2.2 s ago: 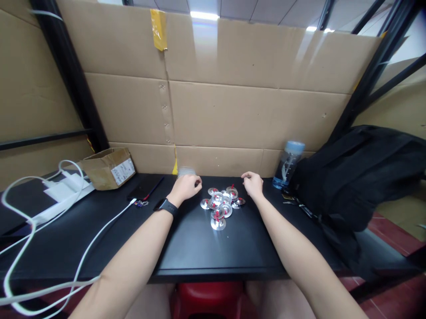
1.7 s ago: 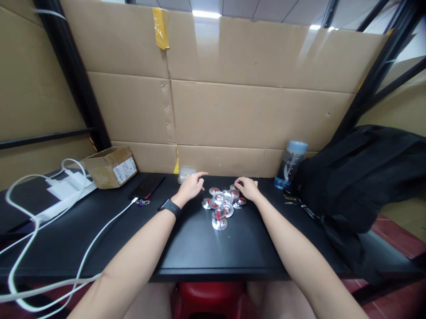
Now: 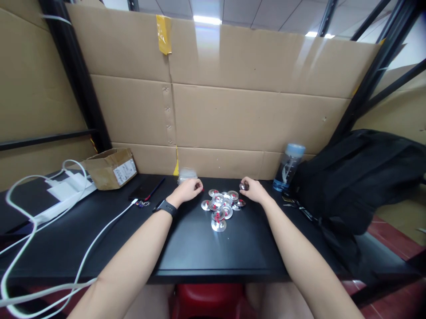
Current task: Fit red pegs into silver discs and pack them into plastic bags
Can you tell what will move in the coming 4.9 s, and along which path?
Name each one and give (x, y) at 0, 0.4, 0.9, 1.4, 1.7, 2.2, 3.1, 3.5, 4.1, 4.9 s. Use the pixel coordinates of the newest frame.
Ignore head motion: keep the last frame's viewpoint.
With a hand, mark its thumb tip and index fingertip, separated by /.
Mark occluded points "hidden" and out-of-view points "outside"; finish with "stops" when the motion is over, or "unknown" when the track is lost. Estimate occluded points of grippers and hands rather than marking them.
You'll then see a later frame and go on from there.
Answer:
silver disc: (233, 195) (233, 195) (233, 195) (233, 195) (233, 194) (226, 189) (248, 190) stops
silver disc: (214, 193) (214, 193) (214, 193) (214, 193) (214, 193) (214, 193) (214, 193) (213, 192) (221, 190) (222, 184)
red peg: hidden hidden hidden hidden hidden (225, 188) (199, 191) hidden hidden hidden
red peg: hidden hidden hidden hidden hidden hidden (214, 191) (216, 190) (221, 188) (224, 185)
left hand: (203, 188)/(203, 189) (200, 186)/(208, 186) (204, 187)/(209, 190) (206, 188)/(210, 191) (208, 188)/(213, 190) (221, 190)/(224, 190) (198, 188)/(199, 188) (213, 193)/(218, 193) (220, 188)/(221, 190) (221, 188)/(217, 184)
right hand: (241, 192)/(241, 185) (257, 181)/(251, 176) (252, 184)/(247, 175) (239, 188)/(234, 187) (236, 196)/(232, 196) (227, 185)/(228, 184) (245, 195)/(246, 190) (246, 193)/(244, 190) (219, 196)/(222, 190) (221, 191)/(226, 181)

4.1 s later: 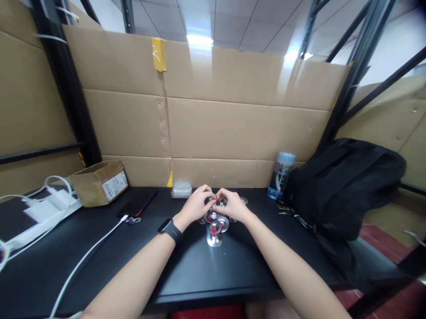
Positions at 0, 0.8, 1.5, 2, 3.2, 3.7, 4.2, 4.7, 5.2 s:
silver disc: (216, 200) (217, 194) (241, 198) (237, 198) hidden hidden hidden hidden hidden
silver disc: hidden hidden hidden hidden (231, 195) (232, 194) (219, 198) (217, 199) (245, 198)
red peg: (216, 198) (219, 196) (195, 200) (194, 200) (192, 204) hidden hidden hidden hidden
red peg: hidden hidden hidden hidden (231, 200) (232, 199) (223, 198) (220, 198) (191, 200)
left hand: (215, 199)/(216, 200) (216, 198)/(212, 194) (191, 202)/(193, 200) (190, 203)/(197, 200) (190, 198)/(192, 200) (191, 207)/(194, 206) (217, 203)/(218, 199) (214, 196)/(214, 196) (189, 201)/(188, 201)
right hand: (214, 207)/(217, 200) (216, 201)/(221, 191) (240, 202)/(238, 199) (238, 205)/(231, 199) (235, 195)/(233, 197) (235, 194)/(234, 196) (224, 198)/(223, 197) (223, 196)/(221, 195) (245, 195)/(245, 194)

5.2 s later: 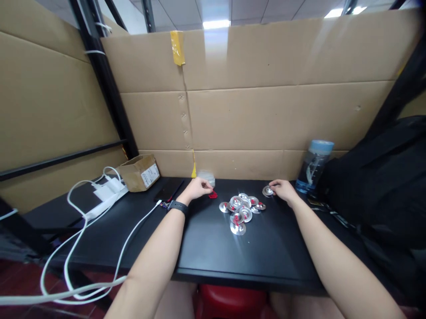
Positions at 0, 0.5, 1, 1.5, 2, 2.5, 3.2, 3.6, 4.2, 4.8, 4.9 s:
silver disc: hidden hidden (240, 196) (237, 189) (267, 188) (269, 191) hidden hidden hidden hidden hidden
silver disc: hidden hidden hidden hidden hidden hidden (260, 189) (240, 189) (247, 183) (268, 192) (267, 192)
red peg: hidden hidden hidden (237, 188) (213, 188) (214, 193) hidden hidden hidden hidden hidden
red peg: hidden hidden hidden hidden hidden hidden hidden (239, 190) (227, 187) (214, 192) (214, 192)
left hand: (212, 192)/(211, 191) (210, 197)/(214, 192) (219, 192)/(221, 191) (236, 191)/(237, 192) (209, 188)/(210, 190) (211, 192)/(212, 194) (225, 193)/(227, 194) (239, 192)/(240, 191) (223, 187)/(223, 188) (214, 192)/(213, 190) (213, 192)/(213, 191)
right hand: (269, 188)/(268, 187) (271, 189)/(265, 187) (238, 196)/(237, 196) (237, 190)/(239, 188) (265, 192)/(264, 187) (265, 193)/(264, 192) (265, 190)/(258, 188) (240, 188)/(238, 184) (244, 189)/(243, 180) (267, 197)/(266, 191) (266, 196)/(265, 191)

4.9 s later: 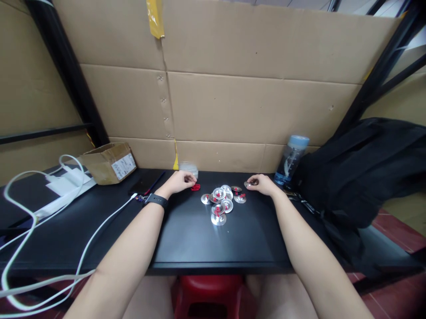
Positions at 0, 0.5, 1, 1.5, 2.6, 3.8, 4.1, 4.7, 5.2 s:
silver disc: (236, 189) (236, 189) (239, 185) (223, 185) (249, 184) hidden hidden hidden hidden
silver disc: (240, 198) (240, 198) (240, 198) (240, 198) (240, 198) (239, 196) (234, 179) (219, 179) (249, 181)
red peg: (236, 189) (236, 189) (240, 189) (224, 186) (194, 182) hidden hidden hidden hidden
red peg: (242, 196) (242, 196) (242, 196) (242, 196) (242, 196) (241, 193) (235, 189) (219, 178) (199, 182)
left hand: (196, 184)/(196, 183) (197, 190)/(198, 187) (198, 190)/(198, 189) (221, 186)/(223, 185) (195, 182)/(191, 184) (199, 181)/(198, 183) (211, 181)/(214, 180) (220, 180)/(219, 181) (197, 183)/(195, 182)
right hand: (248, 188)/(247, 184) (246, 189)/(240, 185) (241, 184)/(238, 186) (225, 183)/(225, 183) (253, 181)/(249, 182) (241, 197)/(242, 199) (237, 181)/(238, 183) (219, 185)/(222, 180) (247, 183)/(248, 178)

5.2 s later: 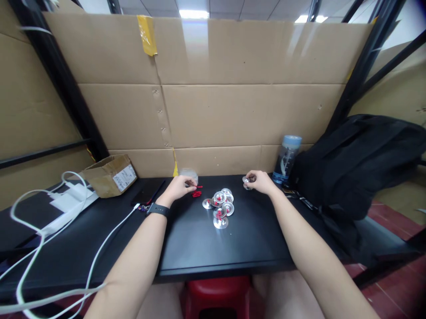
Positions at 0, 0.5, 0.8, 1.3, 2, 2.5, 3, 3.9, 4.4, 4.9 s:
silver disc: hidden hidden hidden (217, 194) (221, 191) (233, 179) (248, 185) stops
silver disc: (208, 204) (208, 204) (208, 204) (208, 204) (208, 204) (208, 204) (208, 204) (205, 202) (216, 192) (217, 185)
red peg: hidden hidden hidden hidden (222, 191) (209, 182) (198, 188) hidden hidden hidden
red peg: hidden hidden hidden hidden hidden (208, 203) (208, 203) (204, 197) (217, 192) (219, 181)
left hand: (197, 188)/(195, 187) (196, 190)/(195, 191) (197, 187)/(196, 189) (214, 192)/(218, 194) (219, 192)/(220, 194) (206, 184)/(206, 184) (196, 190)/(196, 190) (204, 198)/(206, 199) (214, 189)/(217, 190) (217, 187)/(217, 190)
right hand: (245, 184)/(246, 180) (247, 189)/(247, 185) (246, 188)/(246, 185) (231, 187)/(228, 182) (225, 189)/(223, 180) (232, 186)/(232, 177) (246, 189)/(246, 184) (237, 185)/(234, 178) (213, 200)/(217, 195) (216, 187)/(221, 181)

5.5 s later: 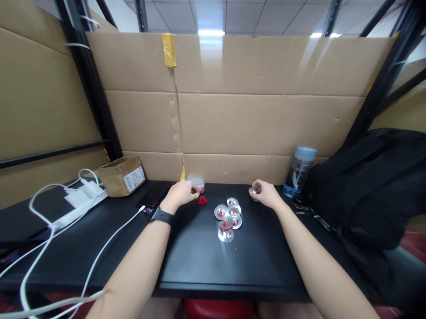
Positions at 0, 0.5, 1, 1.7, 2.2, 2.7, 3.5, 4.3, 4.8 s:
silver disc: (221, 212) (221, 212) (221, 212) (225, 210) (226, 192) (225, 195) (255, 191) (257, 195) (257, 196)
red peg: (222, 214) (222, 214) (222, 214) (225, 202) (228, 193) (227, 197) (202, 190) (205, 194) hidden
left hand: (198, 194)/(198, 195) (200, 196)/(200, 196) (200, 196)/(202, 195) (222, 215)/(223, 214) (224, 194)/(224, 194) (224, 199)/(225, 195) (199, 191)/(200, 192) (203, 192)/(206, 194) (225, 209)/(226, 210)
right hand: (251, 194)/(253, 189) (255, 198)/(256, 196) (254, 199)/(253, 195) (249, 195)/(248, 189) (226, 204)/(226, 188) (223, 205)/(223, 189) (254, 197)/(252, 189) (255, 199)/(253, 195) (255, 198)/(254, 194)

